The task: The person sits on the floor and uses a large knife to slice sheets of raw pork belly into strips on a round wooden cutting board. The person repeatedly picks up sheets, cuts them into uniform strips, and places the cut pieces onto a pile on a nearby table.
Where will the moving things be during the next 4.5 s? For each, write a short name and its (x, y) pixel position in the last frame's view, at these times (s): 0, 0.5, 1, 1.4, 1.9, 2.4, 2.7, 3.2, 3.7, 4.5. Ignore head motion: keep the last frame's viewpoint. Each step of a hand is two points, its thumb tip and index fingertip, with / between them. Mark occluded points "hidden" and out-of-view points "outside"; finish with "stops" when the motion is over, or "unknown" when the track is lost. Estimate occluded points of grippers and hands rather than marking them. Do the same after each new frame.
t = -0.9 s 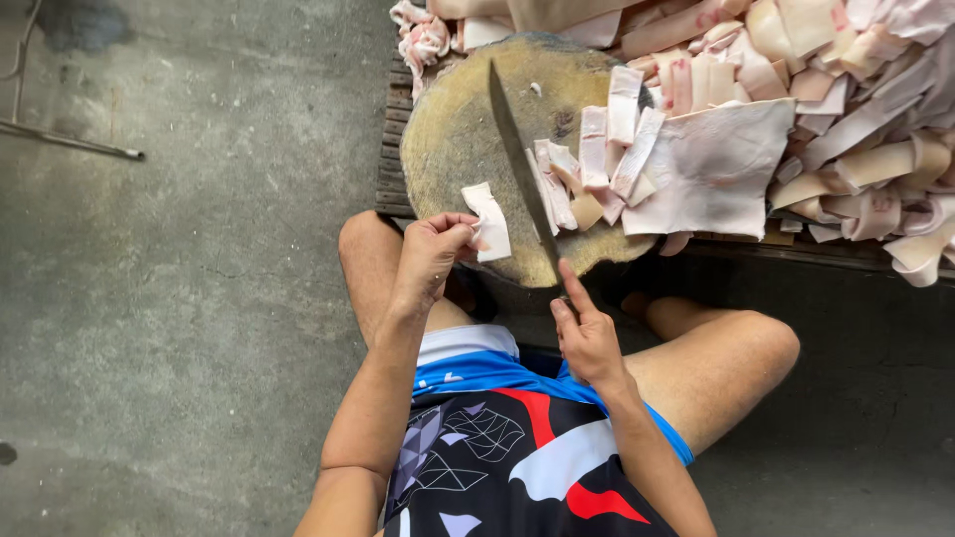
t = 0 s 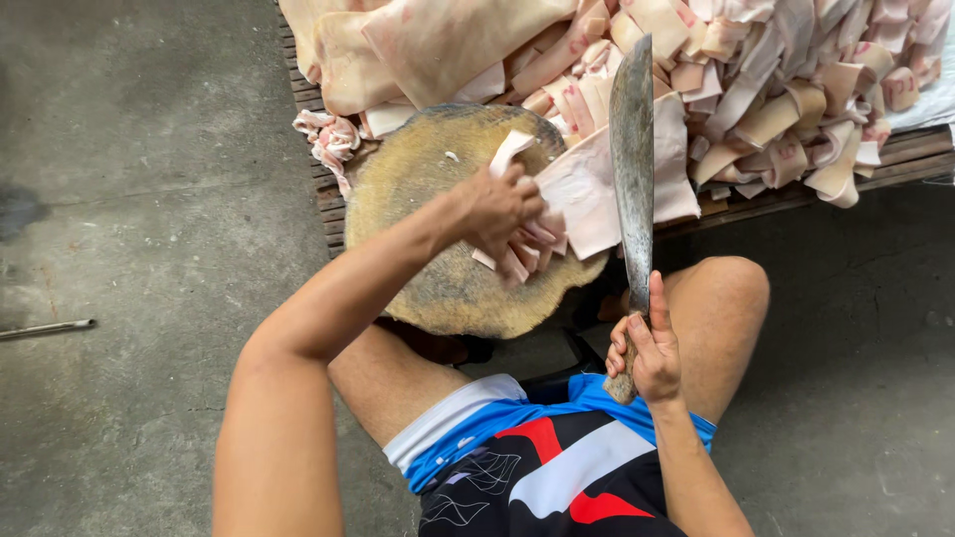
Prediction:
large knife: (633, 209) (602, 203) (587, 205) (728, 106) (766, 120) (615, 186) (488, 222) (689, 194) (501, 230) (562, 203)
bunch of cut pork strips: (525, 227) (557, 231) (474, 201) outside hidden hidden hidden hidden hidden hidden
rectangular pale pork sheet: (612, 179) (612, 179) (612, 179) (612, 179) (625, 178) (463, 260) (445, 260) (428, 264) (420, 271) (427, 266)
left hand: (517, 282)/(538, 213) (532, 240)/(536, 214) (471, 206)/(477, 180) outside (578, 218)/(537, 188) (407, 274)/(395, 255) (385, 275)/(387, 260) (369, 280)/(370, 258) (373, 281)/(372, 258) (372, 287)/(371, 268)
right hand: (634, 321)/(658, 275) (615, 296)/(630, 251) (603, 311)/(617, 265) (700, 258)/(735, 208) (725, 236)/(767, 194) (631, 322)/(651, 267) (544, 331)/(541, 292) (591, 366)/(608, 335) (551, 330)/(550, 287) (586, 347)/(598, 309)

